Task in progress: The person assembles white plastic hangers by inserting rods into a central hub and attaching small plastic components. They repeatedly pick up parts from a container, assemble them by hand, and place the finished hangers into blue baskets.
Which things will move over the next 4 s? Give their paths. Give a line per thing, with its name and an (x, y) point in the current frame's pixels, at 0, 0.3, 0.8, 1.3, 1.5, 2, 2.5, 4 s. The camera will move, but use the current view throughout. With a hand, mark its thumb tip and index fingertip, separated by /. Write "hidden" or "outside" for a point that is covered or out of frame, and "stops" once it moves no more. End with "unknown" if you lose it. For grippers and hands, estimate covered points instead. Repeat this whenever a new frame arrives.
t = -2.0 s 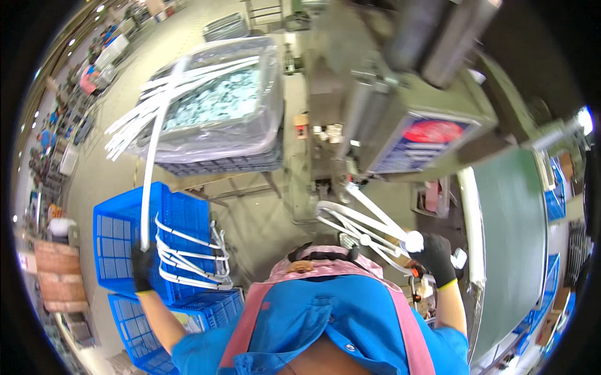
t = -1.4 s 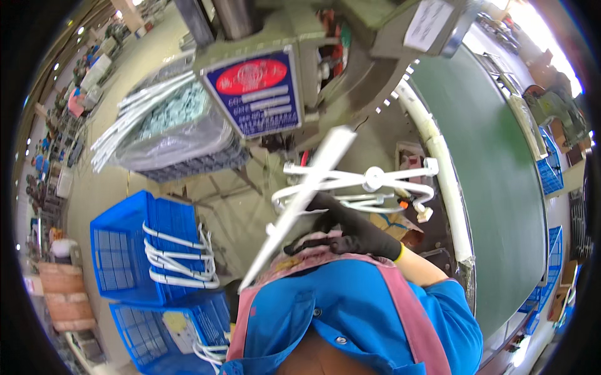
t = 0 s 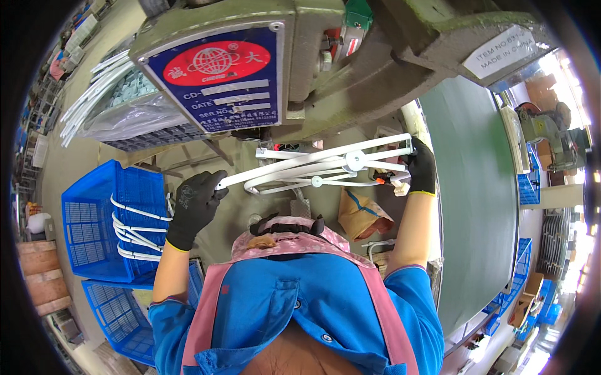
white folding tube frame assembly: (338, 167) (340, 174) (339, 179) (337, 182) (336, 180) (317, 180) (305, 177) (310, 189)
long curved white rod: (315, 157) (317, 160) (318, 158) (337, 162) (341, 155) (320, 159) (300, 152) (322, 172)
left hand: (222, 192)/(224, 174) (217, 186)/(220, 168) (221, 171)/(225, 154) (260, 171)/(264, 156) (272, 163)/(270, 148) (271, 169)/(265, 150) (266, 158)/(264, 139) (255, 154)/(260, 138)
right hand: (413, 142)/(409, 139) (417, 152)/(412, 150) (418, 161)/(413, 155) (431, 169)/(426, 164) (434, 166)/(428, 167) (361, 161)/(361, 141) (308, 160)/(301, 145) (362, 202)/(365, 181)

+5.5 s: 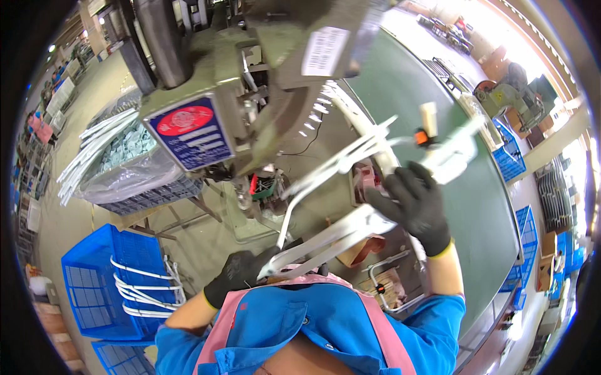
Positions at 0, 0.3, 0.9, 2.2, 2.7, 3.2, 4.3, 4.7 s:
white folding tube frame assembly: (362, 202) (445, 114) hidden hidden hidden hidden hidden hidden
long curved white rod: (352, 225) (436, 114) hidden hidden hidden hidden hidden hidden
white U-shaped tube with black clamp: hidden hidden outside outside outside outside (233, 249) (223, 221)
white U-shaped tube with end bracket: (141, 273) (141, 273) (141, 273) (141, 273) (125, 258) (142, 280) (250, 258) (234, 242)
left hand: (273, 273)/(275, 247) (349, 213)/(342, 186) (264, 368)/(265, 369) outside outside outside (195, 268)/(202, 250) (136, 140)/(137, 141)
right hand: (387, 200)/(371, 189) (463, 140)/(469, 117) (281, 277)/(271, 271) (148, 266)/(151, 263) (129, 265)/(137, 266) (163, 284)/(169, 282) (296, 247)/(289, 242) (266, 239)/(267, 234)

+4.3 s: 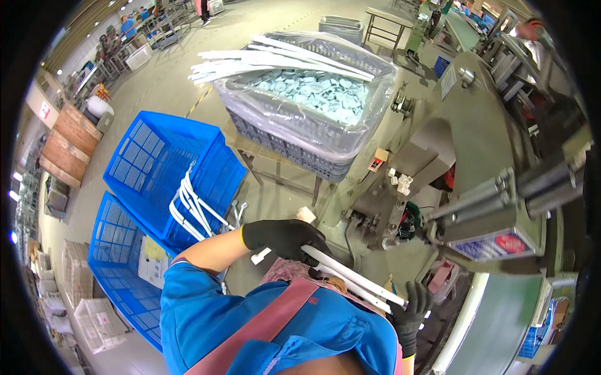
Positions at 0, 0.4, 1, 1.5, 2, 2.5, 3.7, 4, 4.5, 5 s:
white U-shaped tube with black clamp: (352, 275) (347, 237) (342, 224) (339, 223) (356, 248) (380, 279) (364, 227) (364, 232) (370, 228) (357, 236)
white U-shaped tube with end bracket: (355, 289) (339, 254) (332, 238) (331, 236) (348, 263) (369, 294) (364, 258) (363, 258) (392, 280) (380, 234)
round pale plastic hub piece: hidden hidden hidden hidden (384, 190) (394, 240) (394, 244) (392, 242) (396, 241) (398, 235)
left hand: (312, 268)/(330, 257) (320, 94)/(318, 95) (315, 88)/(316, 87) (308, 112)/(306, 108) (380, 196)/(383, 181) (391, 248)/(400, 229) (344, 219)/(339, 216) (339, 221)/(334, 220) (340, 213)/(334, 216) (329, 206)/(330, 206)
right hand: (393, 306)/(393, 300) (375, 281)/(379, 279) (365, 272)/(365, 266) (365, 269)/(364, 262) (390, 290)/(388, 282) (412, 307)/(410, 302) (419, 264)/(420, 253) (415, 266)/(411, 258) (434, 294)/(431, 283) (420, 266)/(422, 254)

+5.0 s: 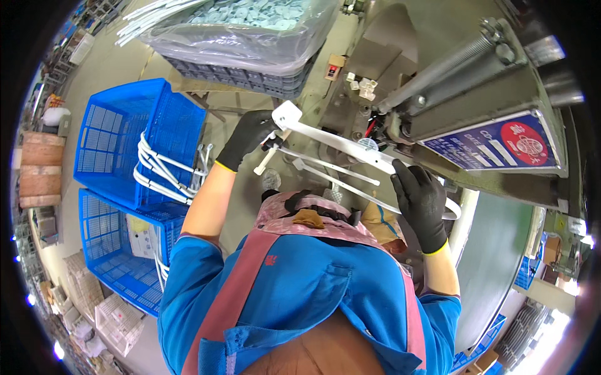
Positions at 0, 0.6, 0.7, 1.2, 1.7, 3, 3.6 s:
white U-shaped tube with black clamp: (319, 152) (329, 138) (330, 139) (328, 138) (326, 140) (285, 139) (345, 144)
white U-shaped tube with end bracket: (343, 145) (344, 127) (345, 127) (365, 132) (358, 133) (368, 164) (377, 166)
left hand: (280, 123)/(282, 123) (284, 121)/(283, 124) (284, 121)/(283, 125) (283, 120)/(285, 122) (326, 181)/(333, 172) (354, 159)/(366, 130) (343, 153)/(355, 118)
right hand: (396, 180)/(396, 165) (390, 165)/(393, 154) (391, 165)/(393, 154) (386, 198)/(391, 169) (373, 196)/(381, 169) (378, 192)/(383, 174) (400, 206)/(404, 198)

